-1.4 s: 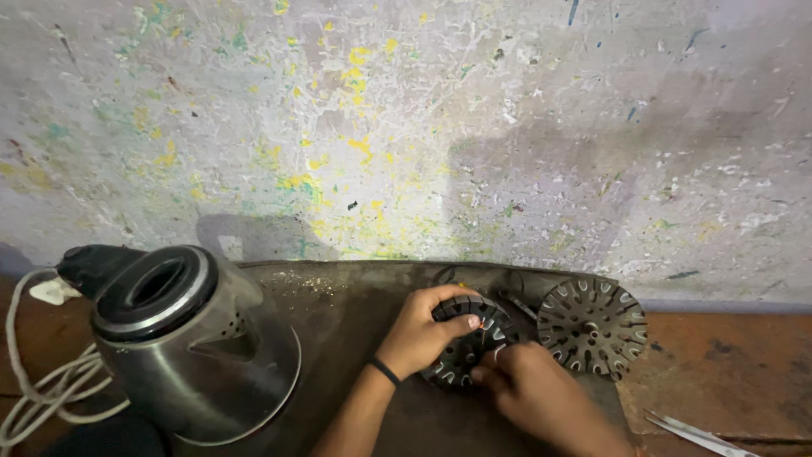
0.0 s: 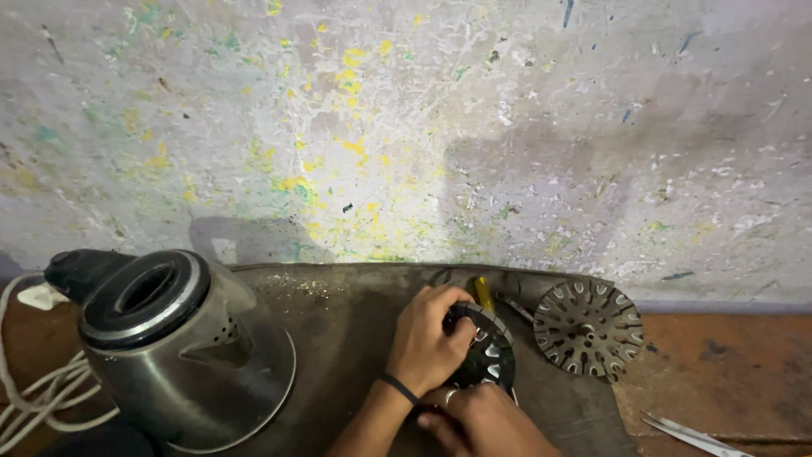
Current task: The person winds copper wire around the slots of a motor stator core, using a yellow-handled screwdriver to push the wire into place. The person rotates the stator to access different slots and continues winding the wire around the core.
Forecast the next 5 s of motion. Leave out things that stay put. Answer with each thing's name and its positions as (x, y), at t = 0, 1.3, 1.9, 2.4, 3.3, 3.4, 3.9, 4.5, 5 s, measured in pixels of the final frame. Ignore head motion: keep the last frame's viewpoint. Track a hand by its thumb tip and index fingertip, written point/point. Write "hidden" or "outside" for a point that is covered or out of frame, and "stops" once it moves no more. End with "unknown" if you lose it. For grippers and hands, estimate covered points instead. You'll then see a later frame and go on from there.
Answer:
partly wound motor stator core: (469, 352) (434, 351) (437, 353) (436, 352) (436, 352) (436, 352) (443, 355) (440, 355) (456, 346)
thin copper wire: (462, 383) (435, 449) (432, 452) (434, 449) (432, 443) (432, 443) (448, 439) (448, 440) (489, 432)
left hand: (464, 319)/(465, 305) (424, 323)/(448, 315) (426, 330)/(455, 313) (422, 329)/(452, 307) (418, 330)/(455, 305) (421, 330)/(457, 305) (431, 327)/(455, 304) stops
right hand: (425, 424)/(419, 407) (458, 369)/(457, 332) (458, 371)/(456, 338) (457, 370)/(455, 338) (458, 366)/(454, 337) (458, 366)/(455, 336) (467, 372)/(465, 323) (459, 365)/(462, 326) (489, 340)/(487, 304)

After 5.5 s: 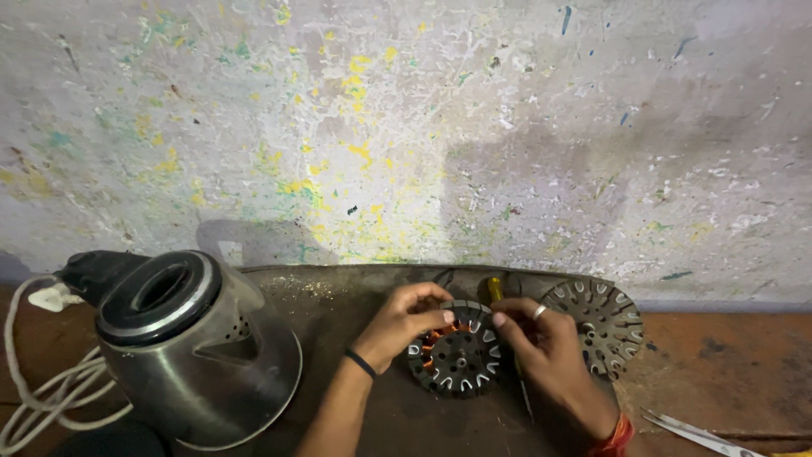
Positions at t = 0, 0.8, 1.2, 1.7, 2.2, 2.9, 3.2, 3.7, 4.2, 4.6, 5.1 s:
partly wound motor stator core: (457, 349) (468, 349) (467, 350) (460, 347) (466, 351) (473, 354) (481, 356) stops
thin copper wire: (520, 381) (507, 400) (507, 410) (515, 430) (468, 388) (502, 364) (507, 380) (509, 381) (513, 398) stops
left hand: (451, 318)/(453, 309) (471, 323)/(472, 317) (471, 322)/(468, 320) (470, 328)/(469, 317) (476, 334)/(467, 324) (478, 353)/(472, 325) (491, 350)/(488, 318) (498, 351)/(488, 324) (493, 348)/(486, 323) (492, 343)/(488, 326) (488, 346)/(472, 313)
right hand: (501, 318)/(496, 309) (491, 330)/(481, 319) (485, 329)/(477, 311) (483, 347)/(497, 342) (460, 434)/(443, 453) (500, 335)/(495, 326) (504, 326)/(494, 314) (508, 323)/(498, 317) (516, 309)/(505, 313) (512, 314)/(500, 313) (499, 338)/(490, 304)

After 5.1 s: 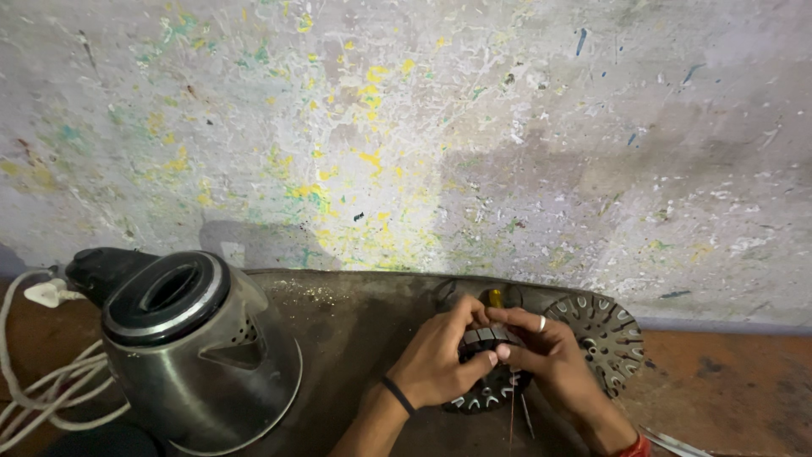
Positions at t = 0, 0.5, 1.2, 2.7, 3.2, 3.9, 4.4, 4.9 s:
thin copper wire: (511, 413) (513, 404) (492, 411) (498, 435) (503, 430) (490, 363) (484, 354) (477, 363)
left hand: (493, 357)/(478, 323) (487, 347)/(496, 317) (470, 322)/(471, 318) (462, 304)/(473, 327) (464, 306)/(444, 337) (478, 336)/(473, 335) (478, 338)/(478, 323) (481, 335)/(479, 320)
right hand: (502, 349)/(494, 315) (496, 345)/(486, 318) (488, 353)/(479, 323) (482, 363)/(486, 352) (480, 361)/(489, 347) (503, 417)/(491, 423) (439, 433)/(450, 420) (427, 450)/(445, 439)

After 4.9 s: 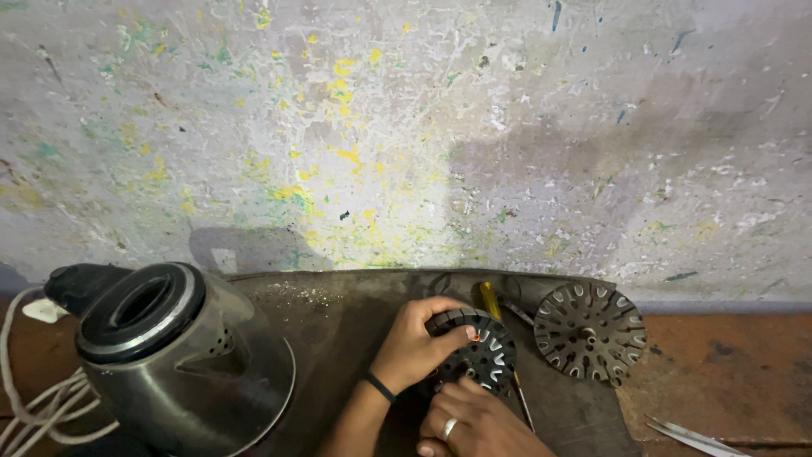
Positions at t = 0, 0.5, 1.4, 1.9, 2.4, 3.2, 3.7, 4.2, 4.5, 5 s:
thin copper wire: (469, 362) (470, 364) (472, 371) (465, 372) (465, 379) (461, 396) (480, 342) (492, 345) (478, 345) (461, 393)
left hand: (472, 333)/(470, 317) (472, 340)/(470, 318) (476, 342)/(469, 321) (467, 343)/(466, 322) (471, 342)/(472, 322) (473, 353)/(478, 319) (469, 346)/(478, 318) stops
right hand: (419, 453)/(438, 440) (416, 456)/(438, 442) (423, 454)/(430, 451) outside/(430, 449) (425, 445)/(429, 442) outside/(425, 456) (490, 352)/(478, 330) (501, 345)/(519, 364) (481, 352)/(487, 346) (470, 360)/(479, 346)

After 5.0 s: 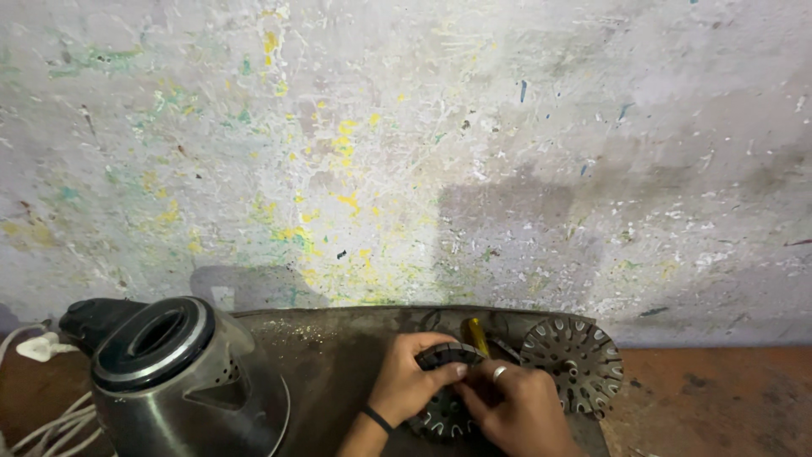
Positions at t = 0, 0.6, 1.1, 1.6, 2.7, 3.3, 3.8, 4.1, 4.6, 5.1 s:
partly wound motor stator core: (452, 391) (447, 374) (444, 374) (447, 371) (463, 366) (465, 371) (470, 370) (471, 374) (465, 371) (453, 371)
thin copper wire: (455, 422) outside outside outside (474, 391) (503, 427) (500, 429) (501, 431) (497, 433) (475, 454)
left hand: (462, 369)/(457, 347) (457, 348)/(445, 329) (445, 348)/(445, 333) (435, 342)/(439, 311) (447, 367)/(475, 367) (460, 365)/(472, 334) (476, 363)/(487, 342) (471, 358)/(478, 330) (471, 347)/(471, 333) (452, 342)/(448, 352)
right hand: (464, 388)/(472, 375) (455, 408)/(460, 391) (464, 347)/(471, 344) (450, 369)/(461, 366) (484, 444)/(475, 442) (493, 335)/(495, 329) (489, 334)/(492, 323) (491, 333)/(491, 324) (490, 331)/(480, 326) (460, 369)/(474, 372)

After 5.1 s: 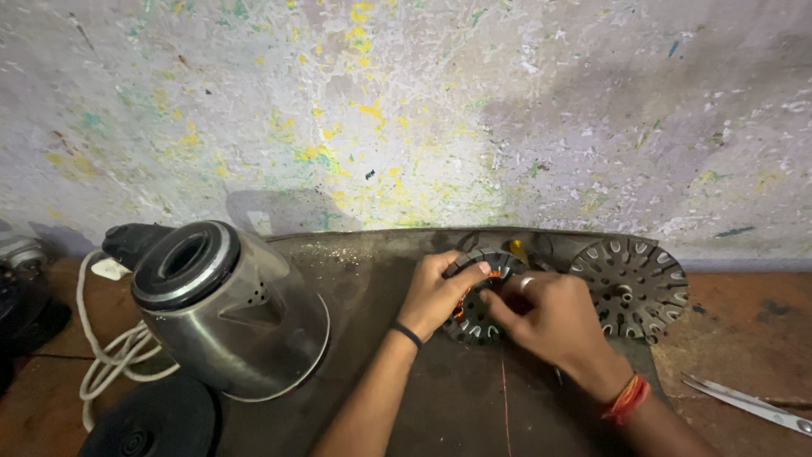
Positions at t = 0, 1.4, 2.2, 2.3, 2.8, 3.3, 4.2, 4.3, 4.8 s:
partly wound motor stator core: (485, 298) (489, 295) (493, 294) (491, 297) (489, 298) (483, 298) (454, 307) (442, 307) (426, 316)
thin copper wire: (504, 381) (551, 356) (558, 400) (490, 330) (463, 358) (448, 362) (422, 375) (417, 387) (416, 386)
yellow-handled screwdriver: (521, 259) (521, 259) (521, 259) (521, 259) (521, 259) (521, 259) (547, 229) (540, 235) (561, 274)
left hand: (484, 269)/(480, 279) (480, 261)/(487, 268) (492, 270)/(488, 259) (492, 271)/(488, 255) (486, 277)/(486, 257) (479, 275)/(479, 258) (426, 248)/(452, 262) (419, 241)/(442, 265) (428, 252)/(427, 279)
right hand: (490, 297)/(506, 300) (513, 289)/(522, 320) (488, 349)/(496, 359) (487, 365)/(489, 368) (461, 453)/(450, 439) (539, 307)/(561, 306) (559, 248)/(535, 237) (548, 250)/(532, 244) (516, 277)/(517, 269)

